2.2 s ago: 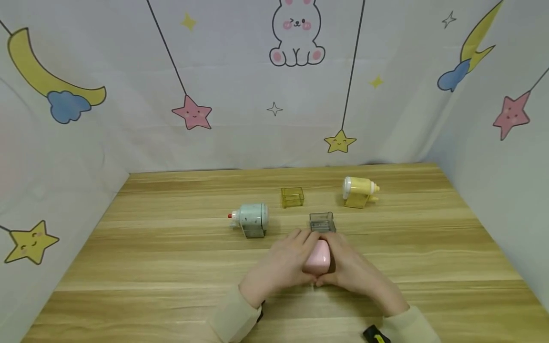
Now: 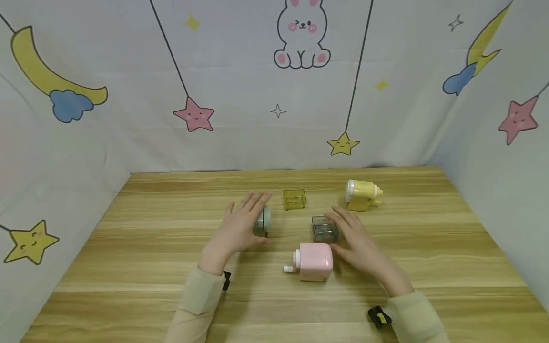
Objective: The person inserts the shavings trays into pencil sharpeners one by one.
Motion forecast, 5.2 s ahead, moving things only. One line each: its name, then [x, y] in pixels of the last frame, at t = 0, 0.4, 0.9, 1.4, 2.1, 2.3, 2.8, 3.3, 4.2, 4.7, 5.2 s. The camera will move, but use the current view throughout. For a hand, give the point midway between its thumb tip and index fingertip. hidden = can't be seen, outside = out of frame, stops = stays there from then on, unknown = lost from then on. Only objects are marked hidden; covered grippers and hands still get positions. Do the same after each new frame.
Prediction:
mint green pencil sharpener: [260, 221] [260, 221] [260, 221] [260, 220] [266, 221] [268, 221] [274, 221] [278, 221] [286, 220] stops
gray transparent shavings tray: [323, 229] [323, 229] [323, 229] [324, 228] [321, 227] [320, 227] [318, 228] [316, 228] [314, 228] stops
left hand: [266, 216] [263, 216] [262, 216] [260, 219] [267, 221] [268, 221] [273, 221] [277, 221] [283, 222] stops
right hand: [323, 228] [321, 227] [320, 225] [320, 223] [317, 224] [316, 225] [313, 225] [312, 225] [309, 225] stops

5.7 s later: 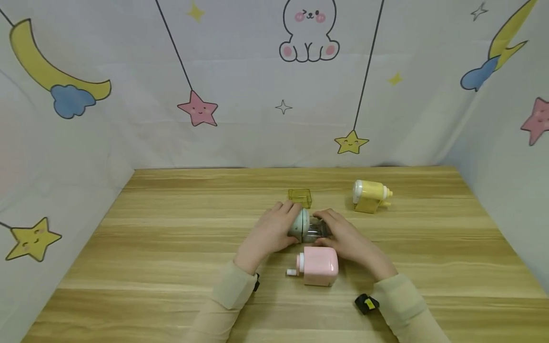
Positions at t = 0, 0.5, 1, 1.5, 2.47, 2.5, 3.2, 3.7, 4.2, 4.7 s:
right hand: [309, 226] [308, 226] [307, 227] [305, 227] [300, 226] stops

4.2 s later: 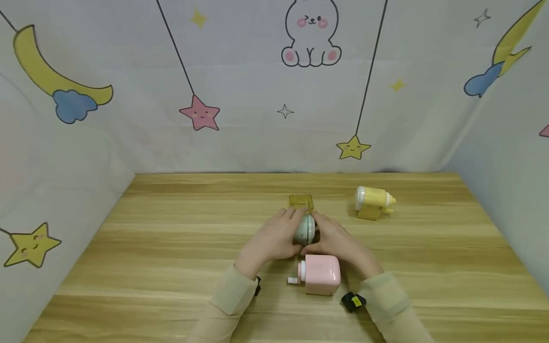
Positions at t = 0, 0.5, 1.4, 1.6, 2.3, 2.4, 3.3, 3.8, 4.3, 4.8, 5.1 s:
yellow transparent shavings tray: [300, 203] [300, 203] [300, 203] [300, 203] [300, 203] [301, 202] [305, 203] [307, 202] [309, 202] stops
yellow pencil sharpener: [371, 202] [371, 202] [371, 202] [371, 202] [371, 202] [371, 198] [367, 202] [359, 202] [352, 203] [345, 203] [340, 203]
left hand: [300, 226] [304, 226] [284, 195] [285, 194] [292, 199] [293, 200] [297, 203] [298, 203] [301, 204] stops
right hand: [297, 232] [300, 231] [333, 203] [340, 199] [357, 196] stops

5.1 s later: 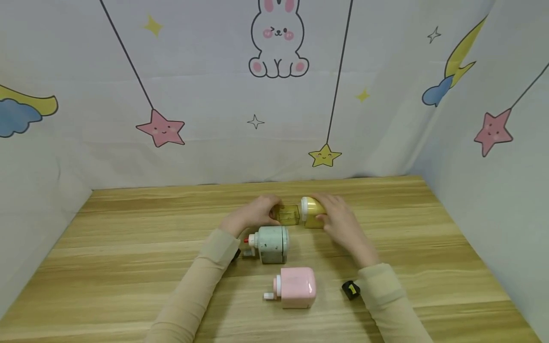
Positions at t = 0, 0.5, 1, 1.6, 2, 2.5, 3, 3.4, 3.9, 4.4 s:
yellow pencil sharpener: [315, 212] [311, 212] [310, 214] [310, 214] [308, 215] [306, 216] [304, 214] [303, 214] [302, 214] hidden
right hand: [309, 205] [303, 205] [302, 205] [302, 206] [300, 207] stops

